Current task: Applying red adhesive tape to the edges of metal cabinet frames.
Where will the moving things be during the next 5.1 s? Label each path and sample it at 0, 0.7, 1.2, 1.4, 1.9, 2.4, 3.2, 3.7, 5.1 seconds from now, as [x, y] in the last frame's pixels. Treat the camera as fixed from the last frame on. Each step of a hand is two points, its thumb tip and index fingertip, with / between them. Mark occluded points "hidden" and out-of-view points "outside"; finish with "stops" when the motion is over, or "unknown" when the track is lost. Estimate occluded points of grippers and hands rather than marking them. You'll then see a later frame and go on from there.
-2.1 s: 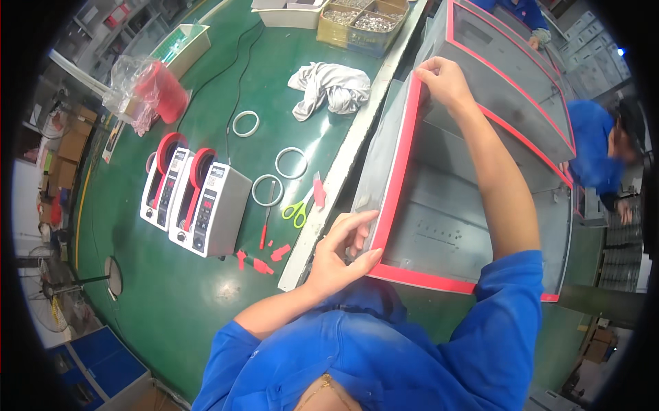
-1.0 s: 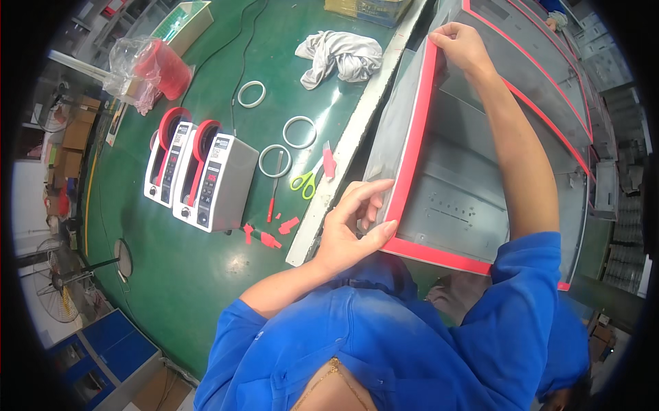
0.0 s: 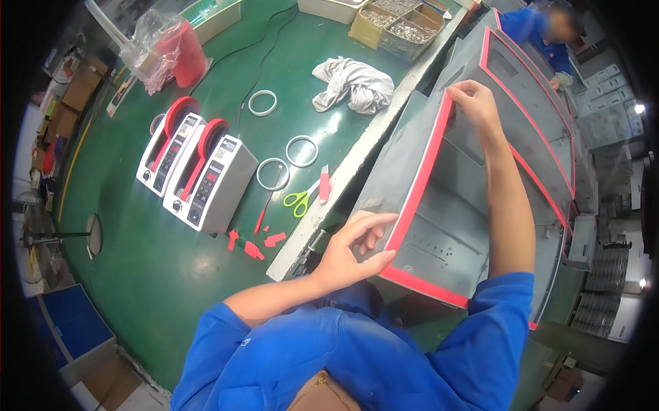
red tape strip: [424, 171] [421, 174] [421, 174] [421, 173] [420, 169] [418, 171] [419, 183] stops
right hand: [447, 90]/[448, 92] [448, 91]/[448, 91] [446, 91]/[447, 91] [446, 91]/[447, 91] [443, 89]/[447, 87] [442, 83]/[445, 88] [455, 155]/[449, 117] [416, 252]/[393, 240] [457, 139]/[439, 111]

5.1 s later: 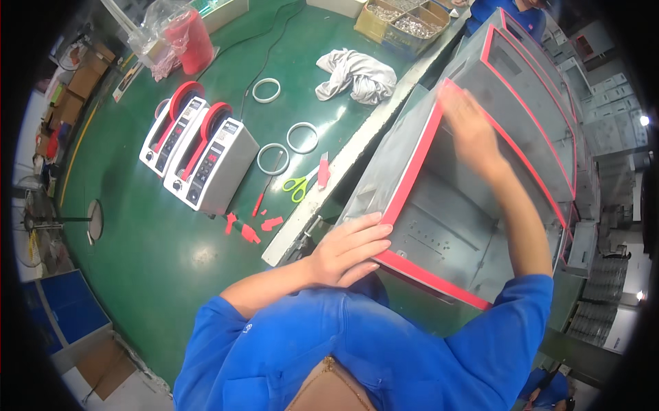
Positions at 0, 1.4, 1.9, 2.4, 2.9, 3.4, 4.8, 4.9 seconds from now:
grey metal cabinet frame: [456, 200] [456, 200] [453, 200] [450, 192] [449, 194] [466, 202] [489, 234] [489, 234]
left hand: [374, 262]/[386, 239] [359, 263]/[364, 230] [402, 190]/[406, 161] [410, 172]/[409, 145] [405, 174]/[407, 150] [401, 176]/[403, 151] [388, 144]/[394, 126] [387, 143]/[393, 126]
right hand: [457, 126]/[439, 98] [389, 287]/[379, 249] [425, 266]/[434, 243] [424, 264]/[433, 242] [421, 265]/[431, 243] [418, 267]/[427, 244] [397, 246]/[419, 238] [397, 246]/[419, 238]

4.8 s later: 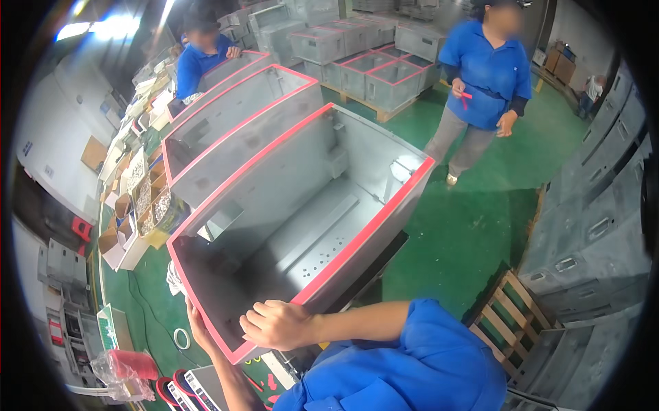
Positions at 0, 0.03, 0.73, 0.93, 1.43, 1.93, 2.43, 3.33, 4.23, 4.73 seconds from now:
grey metal cabinet frame: [293, 226] [293, 226] [285, 232] [277, 239] [273, 246] [277, 242] [272, 255] [293, 244] stops
red utility knife: [240, 333] [240, 333] [240, 333] [240, 333] [240, 333] [240, 333] [240, 333] [239, 340] [210, 285] [207, 282]
red tape strip: [196, 303] [195, 302] [202, 303] [202, 306] [210, 302] [208, 298] [219, 274] [198, 305] stops
left hand: [193, 310]/[192, 294] [193, 311]/[192, 294] [198, 310]/[196, 293] [201, 314]/[200, 299] [202, 308]/[198, 291] [205, 312]/[204, 295] [265, 364]/[265, 357] [234, 362]/[220, 346] [251, 349]/[238, 336] [255, 352]/[242, 337]
right hand: [250, 336]/[249, 319] [250, 336]/[249, 319] [262, 331]/[248, 316] [262, 332]/[244, 318] [265, 327]/[249, 317] [263, 329]/[250, 319] [264, 309]/[253, 299] [211, 365]/[210, 348] [201, 296]/[219, 287] [204, 290]/[220, 277]

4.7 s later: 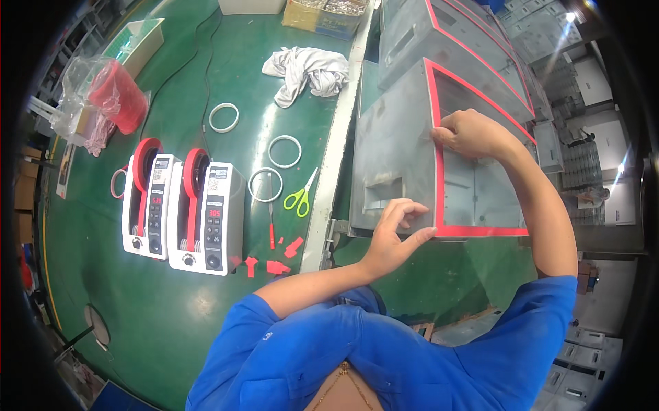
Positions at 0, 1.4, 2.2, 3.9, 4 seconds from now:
red utility knife: [437, 135] [279, 175] [279, 175] hidden hidden
red tape strip: hidden [157, 253] [302, 301] [534, 198] [536, 197]
left hand: [430, 235]/[423, 210] [186, 265]/[184, 263] [303, 306]/[301, 306] [526, 256]/[525, 255] [526, 254]/[526, 254]
right hand: [437, 139]/[448, 145] [333, 260]/[329, 257] [395, 315]/[392, 310] [552, 171]/[552, 168] [551, 168]/[552, 165]

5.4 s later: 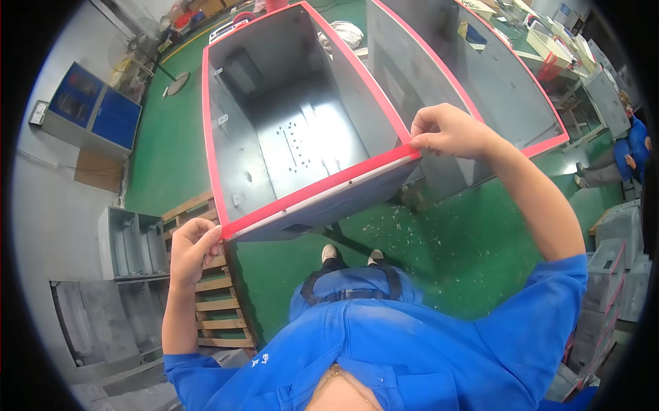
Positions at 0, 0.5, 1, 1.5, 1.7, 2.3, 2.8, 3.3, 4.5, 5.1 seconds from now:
red tape strip: [321, 186] [323, 189] [321, 190] [322, 190] [322, 191] [328, 194] [313, 198] [285, 202] [280, 206] [277, 202]
left hand: [217, 228]/[216, 233] [219, 229]/[217, 234] [217, 230]/[214, 235] [218, 230]/[215, 236] [218, 231]/[215, 236] [220, 234]/[217, 239] [222, 231]/[222, 237] [231, 223]/[231, 228] [234, 228]/[230, 223] [238, 227]/[227, 219]
right hand: [416, 143]/[419, 143] [416, 148]/[419, 149] [417, 150]/[418, 150] [417, 151]/[419, 150] [416, 150]/[417, 146] [423, 152]/[419, 153] [421, 151]/[421, 151] [429, 141]/[430, 143] stops

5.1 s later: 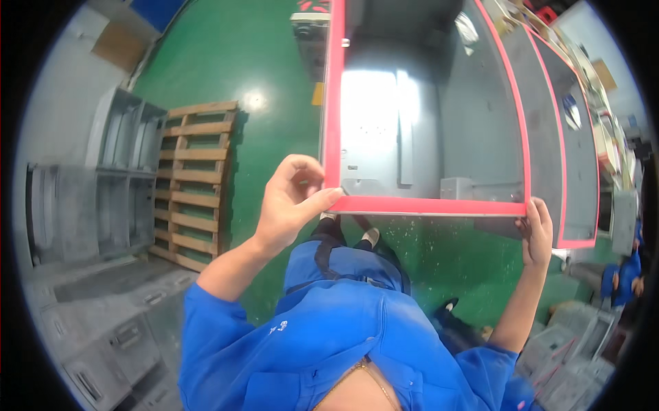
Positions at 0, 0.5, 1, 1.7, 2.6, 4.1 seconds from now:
left hand: [335, 194]/[322, 176] [329, 201]/[330, 193] [316, 191]/[327, 171] [319, 221]/[343, 194] [330, 196]/[384, 183] [425, 209]/[439, 201]
right hand: [530, 201]/[525, 201] [532, 207]/[526, 210] [531, 211]/[523, 212] [533, 213]/[525, 211] [483, 251]/[484, 244] [437, 234]/[456, 208]

